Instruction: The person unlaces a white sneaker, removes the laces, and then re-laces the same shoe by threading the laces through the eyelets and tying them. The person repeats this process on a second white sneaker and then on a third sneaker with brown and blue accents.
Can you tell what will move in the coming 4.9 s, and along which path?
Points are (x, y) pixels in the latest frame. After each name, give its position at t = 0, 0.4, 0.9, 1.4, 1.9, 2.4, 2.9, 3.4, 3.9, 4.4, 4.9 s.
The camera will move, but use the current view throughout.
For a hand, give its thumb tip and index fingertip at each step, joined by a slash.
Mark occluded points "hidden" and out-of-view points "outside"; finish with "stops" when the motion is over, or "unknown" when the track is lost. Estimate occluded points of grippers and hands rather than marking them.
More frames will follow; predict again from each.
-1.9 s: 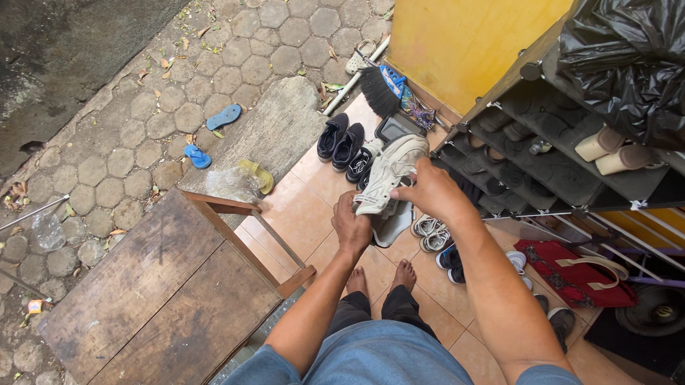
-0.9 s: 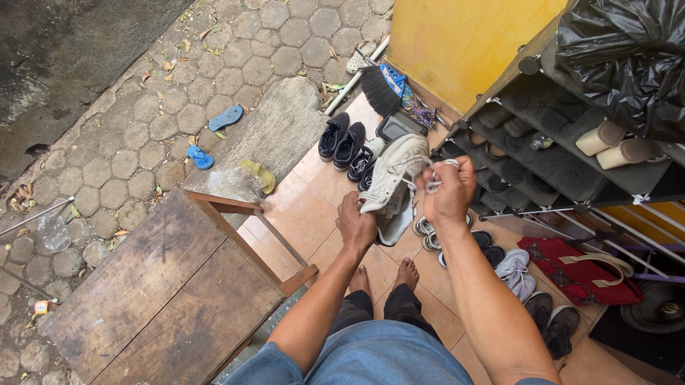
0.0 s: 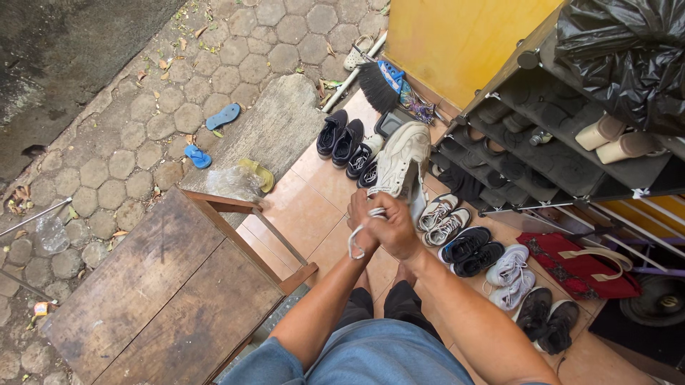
white sneaker: (402, 166) (390, 169) (387, 199) (401, 227) (394, 214) (397, 195) (394, 192) (400, 190) (402, 189) (402, 185) (398, 192)
white shoelace: (362, 231) (406, 187) (403, 196) (426, 227) (411, 213) (402, 203) (395, 195) (388, 188) (398, 192) (395, 194) (393, 197)
left hand: (383, 202)/(371, 195) (375, 202)/(366, 195) (367, 220)/(362, 211) (381, 244)/(382, 228) (376, 227)/(379, 216) (380, 203)/(382, 197) (377, 198)/(379, 192) (382, 196)/(377, 191) (380, 207)/(380, 199) (386, 206)/(382, 200) (388, 209)/(390, 205)
right hand: (361, 221)/(371, 221) (397, 213)/(407, 200) (410, 206)/(416, 201) (425, 213)/(435, 211) (414, 203)/(420, 201) (413, 182)/(419, 181) (409, 171)/(412, 174) (386, 195)/(394, 192) (383, 193)/(382, 195) (389, 192)/(390, 193) (414, 181)/(416, 180)

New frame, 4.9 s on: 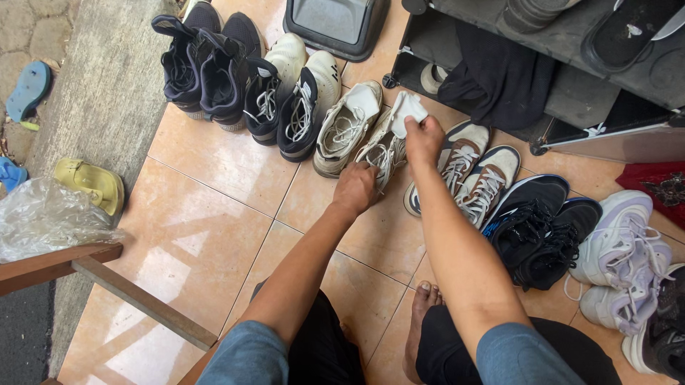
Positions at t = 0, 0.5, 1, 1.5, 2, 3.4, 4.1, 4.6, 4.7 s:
white sneaker: (385, 145) (381, 140) (379, 146) (386, 151) (384, 148) (403, 160) stops
white shoelace: (378, 157) (368, 151) (363, 156) hidden hidden (392, 166) stops
left hand: (375, 182)/(378, 172) (394, 170)/(397, 153) (391, 177)/(395, 161) (371, 158)/(360, 128) (378, 163)/(376, 136) (417, 179)/(413, 171) (416, 197)/(410, 184) (420, 191)/(416, 184) (424, 197)/(418, 181)
right hand: (407, 117)/(410, 113) (399, 123)/(399, 131) (388, 133)/(391, 136) (399, 153)/(402, 140) (406, 154)/(383, 137) (470, 158)/(471, 156) (443, 185)/(446, 171) (446, 184)/(451, 165) (437, 191)/(453, 169)

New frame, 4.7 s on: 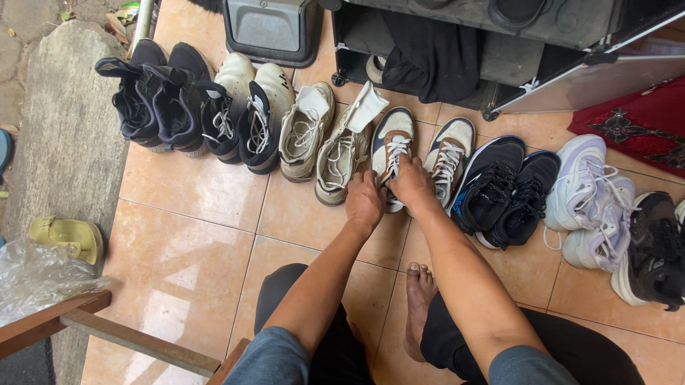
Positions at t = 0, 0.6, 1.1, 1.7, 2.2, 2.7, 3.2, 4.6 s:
sneaker with brown and blue accents: (393, 155) (387, 174) (304, 129) hidden outside outside outside (10, 92)
left hand: (382, 191)/(374, 177) (376, 196)/(372, 171) (312, 224)/(269, 158) unknown
right hand: (392, 183)/(404, 160) (400, 174)/(398, 160) (374, 287)/(328, 268) unknown

